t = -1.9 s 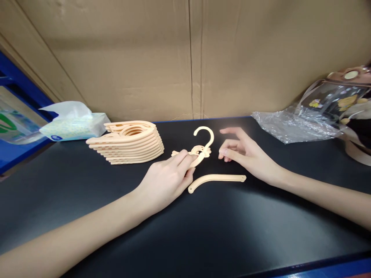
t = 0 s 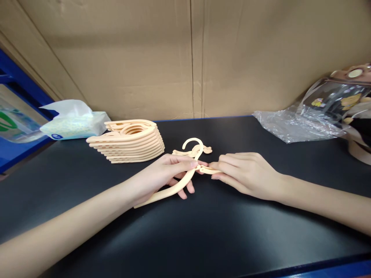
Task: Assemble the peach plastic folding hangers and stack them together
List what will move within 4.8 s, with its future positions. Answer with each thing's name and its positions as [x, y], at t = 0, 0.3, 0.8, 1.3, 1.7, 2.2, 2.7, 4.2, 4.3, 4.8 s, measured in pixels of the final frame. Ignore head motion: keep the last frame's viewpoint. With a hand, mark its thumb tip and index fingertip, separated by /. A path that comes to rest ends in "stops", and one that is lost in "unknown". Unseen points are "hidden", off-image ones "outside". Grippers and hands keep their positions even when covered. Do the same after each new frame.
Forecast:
peach hanger hook with one arm: [192, 170] [194, 172] [194, 176] [195, 174] [197, 173] [198, 173] [199, 178] [197, 182] [197, 182] [225, 171]
curved peach hanger arm: [210, 171] [209, 174] [208, 180] [209, 178] [211, 178] [212, 178] [223, 177] [217, 174] [218, 171] [226, 142]
left hand: [202, 162]/[208, 169] [202, 166]/[210, 169] [205, 170]/[204, 178] [203, 170]/[209, 173] [203, 168]/[209, 176] [204, 170]/[203, 186] [204, 187]/[191, 191] [206, 190]/[191, 191] [206, 189]/[191, 190] [203, 185]/[197, 184]
right hand: [215, 176]/[211, 170] [214, 178]/[211, 172] [214, 185]/[214, 179] [215, 185]/[214, 180] [215, 184]/[217, 181] [216, 182]/[216, 181] [211, 189]/[225, 173] [214, 185]/[213, 165] [215, 183]/[212, 170] [227, 149]/[225, 151]

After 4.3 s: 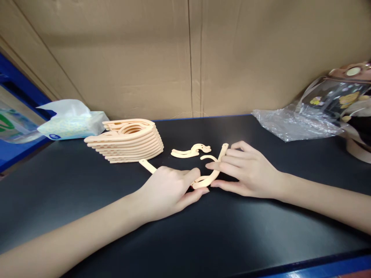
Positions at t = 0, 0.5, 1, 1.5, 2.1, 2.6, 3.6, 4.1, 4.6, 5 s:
peach hanger hook with one arm: [196, 181] [224, 170] [234, 168] [211, 176] [215, 174] [212, 174] [214, 170] [214, 173] stops
curved peach hanger arm: [216, 171] [224, 141] [220, 144] [222, 144] [239, 132] [228, 141] [225, 140] [224, 139] [224, 146] [225, 139]
small peach hanger clip piece: [185, 155] [185, 155] hidden hidden hidden [188, 157] [198, 167] [196, 173] [196, 175] [194, 172]
left hand: [205, 189]/[190, 190] [202, 184]/[196, 183] [200, 175]/[204, 164] [194, 166]/[198, 157] [185, 158]/[192, 156] [178, 155]/[190, 155] [193, 172]/[193, 176] [204, 179]/[188, 182] [204, 182]/[185, 181] [203, 179]/[187, 179]
right hand: [213, 183]/[210, 169] [226, 149]/[224, 151] [227, 144]/[221, 145] [216, 180]/[216, 178] [224, 171]/[226, 177] [215, 178]/[220, 172] [215, 175]/[219, 171] [215, 176]/[216, 171] stops

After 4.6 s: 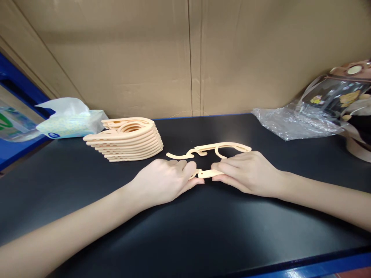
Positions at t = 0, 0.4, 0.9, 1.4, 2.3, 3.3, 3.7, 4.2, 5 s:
right hand: [216, 178]/[217, 173] [215, 176]/[215, 171] [216, 176]/[216, 171] [215, 177]/[220, 173] [215, 177]/[224, 176] [215, 179]/[228, 177] [216, 179]/[227, 178] stops

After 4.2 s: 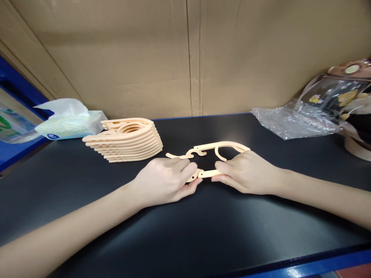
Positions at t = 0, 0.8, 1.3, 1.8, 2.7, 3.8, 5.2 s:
peach hanger hook with one arm: [213, 173] [212, 175] [212, 175] [213, 175] [222, 173] [228, 166] [225, 170]
curved peach hanger arm: [222, 144] [221, 145] [221, 146] [221, 145] [208, 153] [214, 142] [214, 142]
small peach hanger clip piece: [193, 176] [191, 179] [191, 179] [192, 180] [188, 185] [191, 144] [203, 151]
left hand: [198, 175]/[185, 180] [198, 177]/[183, 182] [197, 177]/[183, 183] [197, 178]/[186, 183] [194, 184]/[186, 189] [183, 167]/[199, 168] [196, 177]/[198, 177]
right hand: [214, 177]/[226, 176] [213, 180]/[225, 177] [214, 179]/[226, 177] [214, 178]/[227, 177] [220, 157]/[217, 158] [223, 145]/[222, 150] [222, 149]/[221, 150]

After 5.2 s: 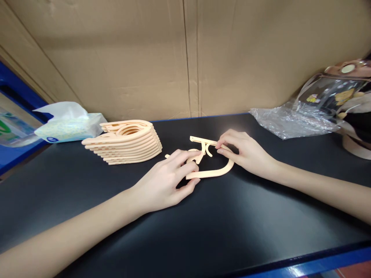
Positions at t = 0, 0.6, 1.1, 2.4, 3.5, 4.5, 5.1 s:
peach hanger hook with one arm: [224, 171] [225, 172] [224, 173] [222, 176] [212, 203] [196, 194] [181, 183]
curved peach hanger arm: [213, 143] [214, 142] [214, 143] [208, 155] [216, 182] [210, 176] [206, 183]
small peach hanger clip piece: [202, 152] [204, 155] [212, 163] [206, 169] hidden [197, 160] [190, 154]
small peach hanger clip piece: [191, 151] [191, 151] [191, 151] [191, 151] [191, 157] [209, 144] [209, 142]
left hand: [195, 178]/[197, 179] [198, 183]/[200, 175] [196, 187]/[205, 183] [190, 181]/[208, 184] [190, 184]/[204, 187] [197, 179]/[198, 172] [186, 164]/[189, 165]
right hand: [220, 150]/[219, 151] [220, 149]/[219, 150] [219, 149]/[220, 150] [217, 159]/[215, 162] [217, 180]/[205, 171] [216, 163]/[209, 161] [217, 163]/[207, 155]

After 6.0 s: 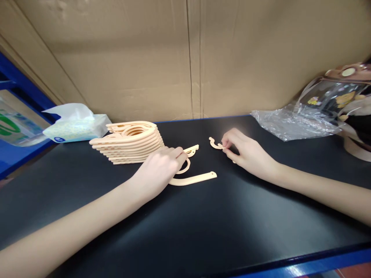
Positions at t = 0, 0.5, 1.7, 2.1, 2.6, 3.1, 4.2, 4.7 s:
peach hanger hook with one arm: [183, 170] [183, 170] [185, 166] [191, 154] [193, 155] [196, 146] [197, 152] [196, 152]
curved peach hanger arm: [193, 180] [192, 178] [198, 180] [199, 180] [205, 174] [206, 166] stops
small peach hanger clip piece: [217, 145] [223, 158] [222, 153] [223, 155] [224, 156] [220, 159] [224, 167] [225, 165]
left hand: [172, 159]/[183, 161] [173, 160]/[182, 160] [198, 168]/[198, 155] [207, 187]/[203, 166] [204, 177]/[199, 179] [202, 171]/[197, 175] [202, 175]/[199, 179] [202, 174]/[197, 180]
right hand: [227, 149]/[226, 150] [222, 151]/[220, 151] [219, 156]/[218, 156] [218, 163]/[219, 157] [219, 161]/[220, 159] [221, 158]/[227, 168] [219, 169]/[228, 170] [216, 167]/[232, 170]

